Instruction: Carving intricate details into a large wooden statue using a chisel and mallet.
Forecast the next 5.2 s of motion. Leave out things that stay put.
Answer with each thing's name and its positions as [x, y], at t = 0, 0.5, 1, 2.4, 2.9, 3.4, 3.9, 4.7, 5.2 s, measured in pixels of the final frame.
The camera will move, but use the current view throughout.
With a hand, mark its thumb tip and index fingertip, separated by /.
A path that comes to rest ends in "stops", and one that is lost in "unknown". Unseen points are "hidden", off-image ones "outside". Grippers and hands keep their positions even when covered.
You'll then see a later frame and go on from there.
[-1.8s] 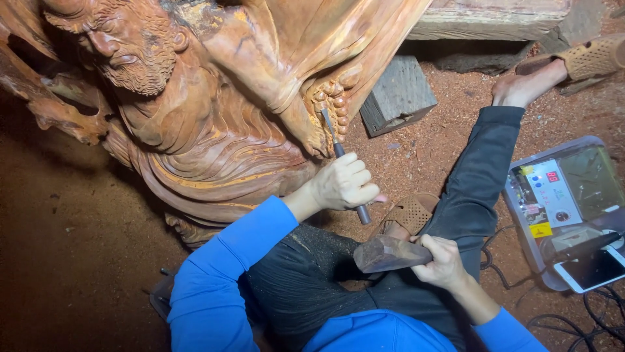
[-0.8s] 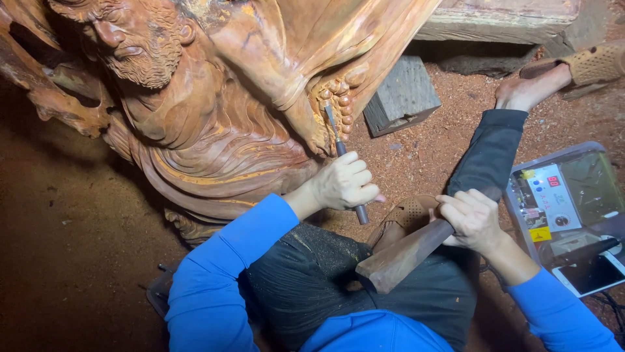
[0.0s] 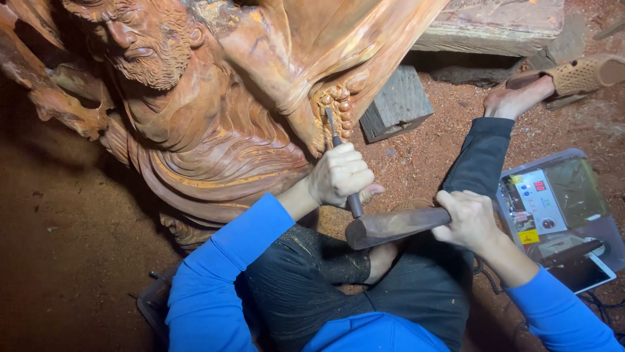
dark-handled chisel: [342, 163] [343, 161] [286, 120] [319, 89] [359, 109] [394, 126] [425, 141] [399, 105] [392, 126]
wooden mallet: [415, 222] [414, 231] [430, 232] [437, 88] [415, 102] [436, 120] [534, 101] [482, 113] [473, 150]
left hand: [383, 188]/[359, 186] [387, 187]/[360, 184] [296, 109]/[281, 108] [334, 90]/[325, 84] [328, 116]/[328, 108] [327, 128]/[334, 117] [448, 145]/[439, 137] [429, 95]/[425, 100] [434, 121]/[421, 125]
right hand: [430, 216]/[438, 212] [433, 221]/[446, 221] [420, 248]/[430, 246] [458, 144]/[465, 114] [472, 94]/[475, 101] [475, 123]/[480, 119] [499, 140]/[501, 127] [461, 144]/[462, 138] [452, 171]/[455, 162]

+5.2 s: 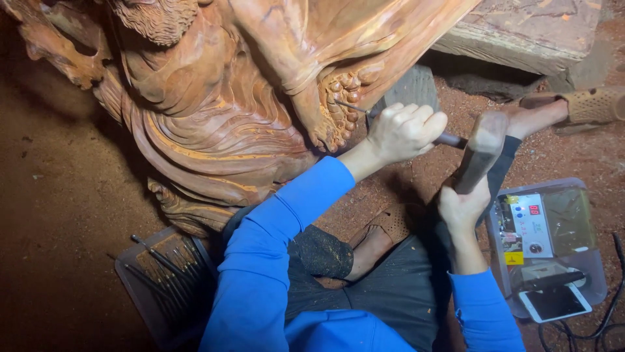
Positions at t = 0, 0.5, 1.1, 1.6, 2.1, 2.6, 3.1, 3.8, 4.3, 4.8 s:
dark-handled chisel: [400, 123] [389, 139] [368, 149] [355, 158] [349, 161] [379, 164] [391, 133] [366, 143] [342, 145] [329, 148]
wooden mallet: [477, 161] [463, 195] [430, 206] [414, 238] [396, 222] [450, 238] [466, 184] [470, 229] [422, 214] [401, 226]
left hand: [444, 125]/[430, 127] [434, 143]/[420, 148] [409, 166]/[393, 169] [392, 179]/[376, 181] [382, 180]/[365, 183] [425, 179]/[403, 181] [439, 136]/[425, 142] [410, 147]/[393, 156] [379, 157]/[364, 163] [363, 161]/[343, 167]
right hand: [452, 180]/[457, 171] [424, 197]/[442, 199] [419, 208]/[429, 215] [404, 205]/[417, 218] [405, 204]/[412, 216] [414, 215]/[425, 223] [428, 202]/[435, 202] [429, 199]/[436, 215] [415, 209]/[425, 220] [397, 220]/[414, 212]

